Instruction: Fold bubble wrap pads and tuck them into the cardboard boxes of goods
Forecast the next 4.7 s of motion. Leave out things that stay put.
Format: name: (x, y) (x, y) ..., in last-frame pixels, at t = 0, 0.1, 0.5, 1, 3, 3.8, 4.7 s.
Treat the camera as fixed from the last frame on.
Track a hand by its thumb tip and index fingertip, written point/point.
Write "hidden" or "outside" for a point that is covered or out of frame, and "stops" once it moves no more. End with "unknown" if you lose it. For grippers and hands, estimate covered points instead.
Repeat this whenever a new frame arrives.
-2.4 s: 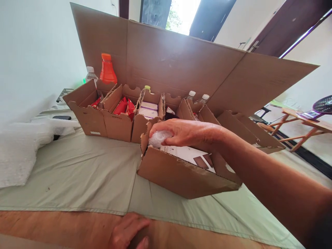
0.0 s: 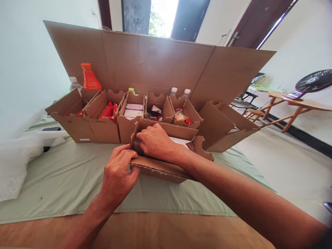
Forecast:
cardboard box with white carton: (169, 158) (168, 158) (165, 151) (176, 130) hidden (209, 127) (209, 127)
left hand: (133, 160)/(140, 158) (133, 160)/(139, 156) (139, 157)/(132, 139) (135, 169)/(127, 142) (241, 227)/(236, 188) (220, 181)/(216, 156) (158, 178)/(157, 166)
right hand: (142, 141)/(142, 142) (145, 140)/(142, 138) (204, 174)/(203, 159) (227, 175)/(214, 158) unknown

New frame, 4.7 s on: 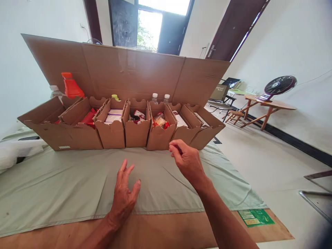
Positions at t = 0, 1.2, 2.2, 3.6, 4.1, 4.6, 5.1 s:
cardboard box with red and yellow snack bag: (161, 128) (189, 176) (144, 149) (149, 143) stops
long bubble wrap sheet: hidden hidden hidden outside (105, 201) (125, 212) (132, 198)
left hand: (136, 179)/(135, 166) (152, 163)/(148, 149) (123, 172)/(112, 155) outside (76, 222)/(94, 202) (78, 194)/(92, 184) (125, 216)/(134, 194)

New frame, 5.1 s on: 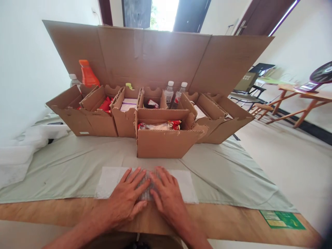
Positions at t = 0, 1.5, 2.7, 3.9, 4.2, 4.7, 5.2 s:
long bubble wrap sheet: (147, 185) (121, 191) (115, 174) (112, 182) (114, 185) (114, 188) (115, 194)
left hand: (140, 200)/(149, 181) (117, 190)/(126, 177) (112, 196)/(112, 180) (109, 215)/(112, 203) (105, 203)/(109, 194) (104, 203)/(109, 196) (106, 205)/(110, 196)
right hand: (160, 188)/(153, 174) (149, 218)/(141, 208) (135, 200)/(126, 191) (129, 200)/(120, 200) (130, 197)/(123, 190) stops

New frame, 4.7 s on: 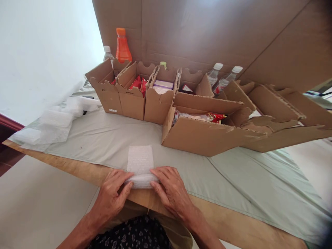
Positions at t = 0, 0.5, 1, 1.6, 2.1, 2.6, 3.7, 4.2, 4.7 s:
cardboard box with red and yellow snack bag: (203, 127) (203, 127) (203, 127) (203, 127) (203, 127) (211, 132) (201, 134) (202, 144) (233, 155)
long bubble wrap sheet: (141, 169) (141, 176) (143, 168) (147, 188) (213, 176) (291, 121) (228, 138) stops
left hand: (131, 181)/(136, 175) (133, 183)/(137, 176) (128, 175)/(125, 165) (145, 186)/(145, 179) (182, 152)/(182, 126) (182, 144)/(196, 144) (185, 145)/(174, 124) (171, 160)/(162, 137) (183, 171)/(171, 142)
right hand: (154, 182)/(148, 174) (154, 183)/(148, 175) (154, 174)/(150, 167) (161, 198)/(156, 176) (233, 185)/(225, 174) (304, 121)/(285, 113) (230, 154)/(228, 147) (240, 179)/(239, 176) (267, 198)/(265, 194)

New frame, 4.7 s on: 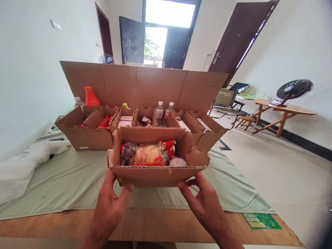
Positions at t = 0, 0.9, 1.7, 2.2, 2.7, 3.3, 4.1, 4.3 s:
cardboard box with red and yellow snack bag: (155, 159) (183, 155) (185, 153) (173, 140) (168, 119) stops
cardboard box with dark red pouch: (146, 118) (146, 118) (146, 118) (146, 118) (146, 118) (144, 128) (155, 161) (158, 149)
left hand: (132, 179)/(125, 161) (169, 169)/(162, 154) (168, 171)/(163, 155) (160, 162)/(159, 152) (158, 160)/(156, 153) (140, 151)/(143, 151) (114, 178)/(112, 171) (129, 186)/(124, 167)
right hand: (181, 180)/(184, 179) (180, 194)/(188, 178) (170, 195)/(177, 178) (163, 175)/(165, 160) (162, 158)/(162, 147) (148, 129)/(147, 124) (177, 174)/(174, 174) (214, 204)/(220, 179)

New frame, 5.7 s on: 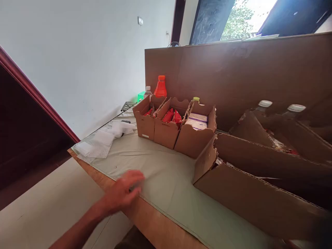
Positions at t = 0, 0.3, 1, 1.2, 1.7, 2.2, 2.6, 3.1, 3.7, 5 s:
short bubble wrap sheet: (113, 129) (116, 126) (179, 222) outside outside outside outside outside (222, 248) outside
left hand: (139, 186)/(146, 179) (126, 129)/(126, 123) (157, 189)/(157, 196) (186, 214)/(189, 217) (200, 242)/(183, 190) (173, 201)/(167, 186) (180, 211)/(177, 188) (198, 241)/(210, 232) (179, 227)/(188, 216) outside/(155, 237)

